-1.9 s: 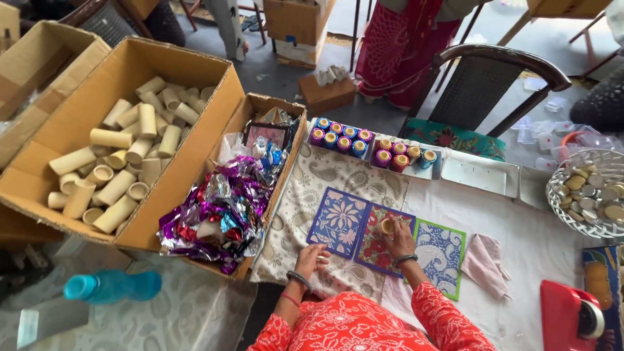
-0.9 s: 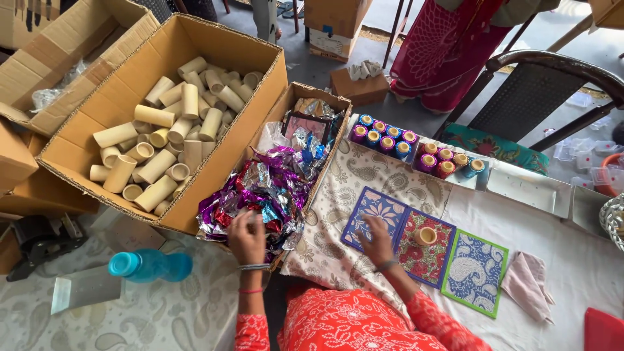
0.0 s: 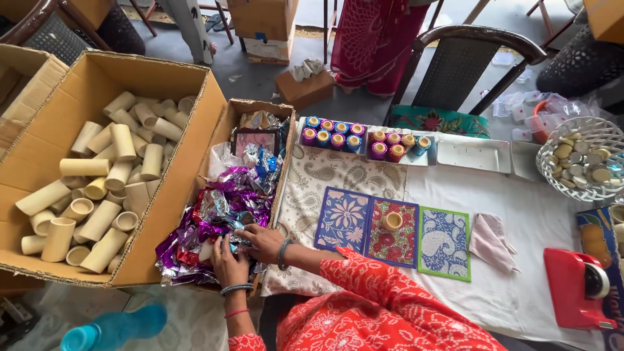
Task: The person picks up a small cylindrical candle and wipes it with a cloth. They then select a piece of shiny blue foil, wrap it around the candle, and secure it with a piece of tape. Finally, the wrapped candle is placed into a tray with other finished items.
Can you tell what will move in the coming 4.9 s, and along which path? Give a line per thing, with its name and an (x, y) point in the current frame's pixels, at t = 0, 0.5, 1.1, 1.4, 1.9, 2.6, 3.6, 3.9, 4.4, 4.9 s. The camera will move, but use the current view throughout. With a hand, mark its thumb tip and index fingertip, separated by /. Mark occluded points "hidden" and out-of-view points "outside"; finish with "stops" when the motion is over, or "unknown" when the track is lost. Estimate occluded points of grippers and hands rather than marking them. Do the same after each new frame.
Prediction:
shiny blue foil sheet: (232, 234) (239, 232) (242, 231) (245, 232) (242, 232) (226, 242) (242, 228) (244, 227) (273, 217) (269, 233)
left hand: (242, 248)/(229, 234) (241, 250)/(223, 236) (243, 250)/(227, 234) (238, 249)/(221, 234) (237, 250)/(220, 242) (212, 258)/(205, 258) (236, 250)/(232, 243) (236, 251)/(231, 243) (240, 246)/(233, 241) (257, 233)/(240, 223)
right hand: (246, 252)/(237, 231) (257, 231)/(253, 219) (259, 236)/(258, 235) (267, 229)/(269, 229) (264, 225)/(265, 225) (266, 223)/(265, 224) (264, 234)/(262, 233) (263, 227)/(262, 227) (294, 201)/(293, 201) (284, 224)/(277, 199)

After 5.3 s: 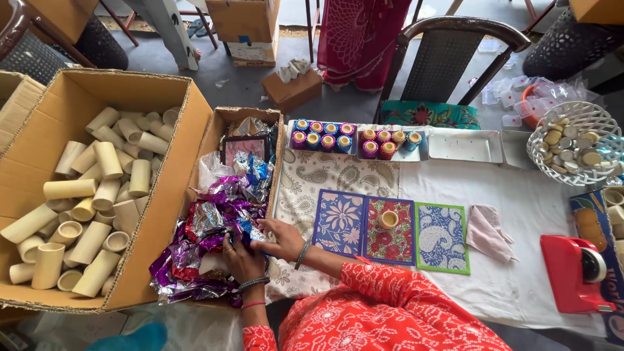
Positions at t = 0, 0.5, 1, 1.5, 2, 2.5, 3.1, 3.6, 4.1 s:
shiny blue foil sheet: (249, 234) (266, 236) (302, 219) (359, 208) (393, 222) (409, 230) (424, 261) (415, 244) (414, 243)
left hand: (254, 238)/(236, 232) (249, 242)/(237, 237) (233, 244)/(229, 236) (260, 246)/(219, 228) (379, 225)/(372, 219) (390, 225)/(389, 217) (406, 246)/(403, 227) (396, 238)/(395, 235) (408, 234)/(408, 232)
right hand: (253, 241)/(257, 221) (277, 228)/(270, 221) (313, 209)/(310, 211) (370, 207)/(368, 210) (403, 222)/(399, 222) (447, 225)/(440, 231) (425, 244)/(423, 238) (443, 215)/(439, 218) (423, 230)/(414, 224)

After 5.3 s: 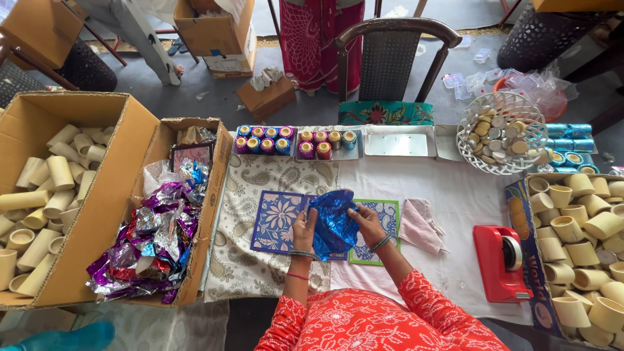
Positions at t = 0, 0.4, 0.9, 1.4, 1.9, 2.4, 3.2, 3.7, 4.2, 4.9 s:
small cream cylindrical candle: (322, 217) (322, 217) (322, 217) (322, 217) (322, 217) (322, 217) (322, 217) (322, 217) (322, 217) (339, 211)
shiny blue foil sheet: (333, 223) (342, 211) (349, 226) (345, 226) (343, 225) (333, 222) (325, 230) (332, 224) (309, 253) (322, 252)
left hand: (308, 207)/(313, 214) (289, 219)/(299, 223) (330, 212)/(322, 206) (324, 212)/(325, 213) (312, 211)/(315, 215) (309, 220)/(315, 223) (293, 225)/(299, 233) (294, 239)/(287, 237) (302, 247)/(304, 238) (305, 247)/(302, 234)
right hand: (348, 212)/(343, 209) (370, 200)/(368, 209) (370, 208)/(369, 215) (353, 214)/(359, 202) (363, 204)/(364, 209) (354, 220)/(367, 203) (357, 219)/(363, 205) (351, 218)/(354, 216) (317, 282)/(315, 277) (332, 218)/(337, 203)

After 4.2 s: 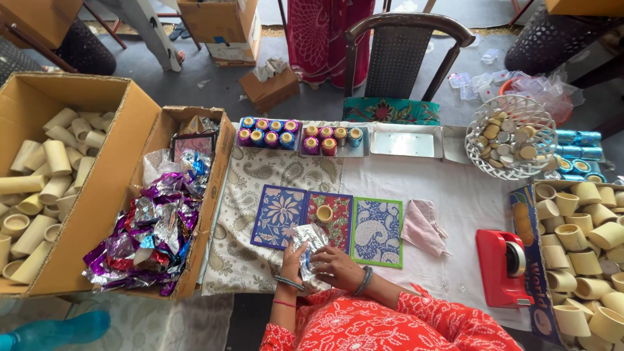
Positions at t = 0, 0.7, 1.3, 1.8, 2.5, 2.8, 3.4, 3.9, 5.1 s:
small cream cylindrical candle: (325, 214) (341, 208) (333, 218) (330, 224) (335, 228) (334, 225) (336, 227) (331, 215) hidden
shiny blue foil sheet: (309, 249) (322, 248) (331, 239) (328, 237) (335, 233) (339, 234) (339, 234) (333, 218) (328, 220)
left hand: (302, 242)/(304, 233) (305, 242)/(303, 229) (321, 233)/(320, 220) (307, 224)/(304, 222) (316, 209)/(315, 205) (332, 224)/(330, 213) (334, 232)/(328, 228) (330, 222)/(325, 216) (328, 231)/(330, 212)
right hand: (317, 278)/(314, 273) (333, 214)/(339, 199) (331, 230)/(331, 204) (330, 235)/(325, 212) (337, 235)/(329, 217) (335, 236)/(330, 213) (342, 215)/(340, 200) (336, 214)/(333, 208) (332, 219)/(328, 206)

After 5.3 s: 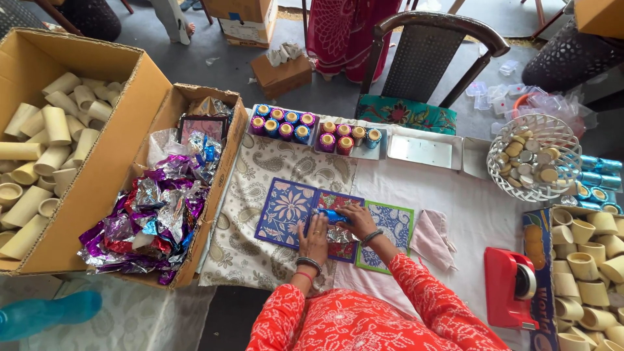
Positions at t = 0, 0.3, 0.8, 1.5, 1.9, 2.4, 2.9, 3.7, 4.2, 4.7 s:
shiny blue foil sheet: (333, 221) (332, 222) (330, 223) (333, 220) (330, 218) (332, 223) (335, 222) (340, 225) (348, 223) (342, 223)
left hand: (323, 236)/(324, 218) (312, 216)/(312, 200) (307, 217)/(305, 212) (317, 227)/(314, 225) (321, 228)/(316, 226) (320, 253)/(322, 250) (329, 221)/(327, 215) (333, 230)/(334, 211) (333, 219)/(335, 205) (332, 230)/(334, 204)
right hand: (337, 225)/(335, 208) (337, 226)/(335, 210) (336, 226)/(335, 210) (336, 221)/(335, 207) (337, 221)/(335, 206) (337, 223)/(336, 208) (337, 227)/(335, 210) (340, 232)/(338, 215) (348, 229)/(354, 205) (344, 229)/(340, 211)

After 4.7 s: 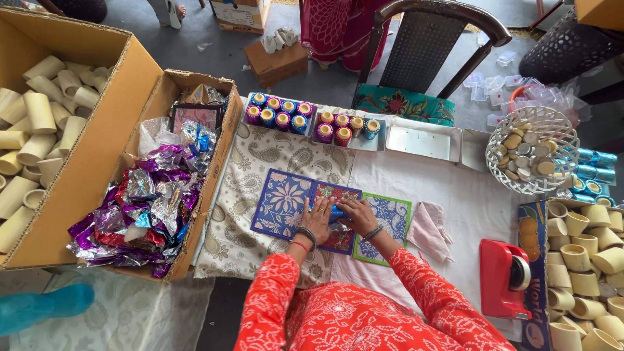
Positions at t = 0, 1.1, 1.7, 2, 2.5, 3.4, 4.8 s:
left hand: (328, 222)/(330, 196) (331, 210)/(333, 202) (327, 223)/(319, 223) (319, 220)/(322, 223) (318, 220)/(324, 220) (331, 219)/(330, 213) (339, 228)/(338, 221)
right hand: (339, 221)/(336, 202) (338, 217)/(338, 200) (335, 221)/(337, 205) (336, 222)/(336, 207) (336, 231)/(333, 212) (332, 226)/(333, 219) (355, 208)/(349, 203)

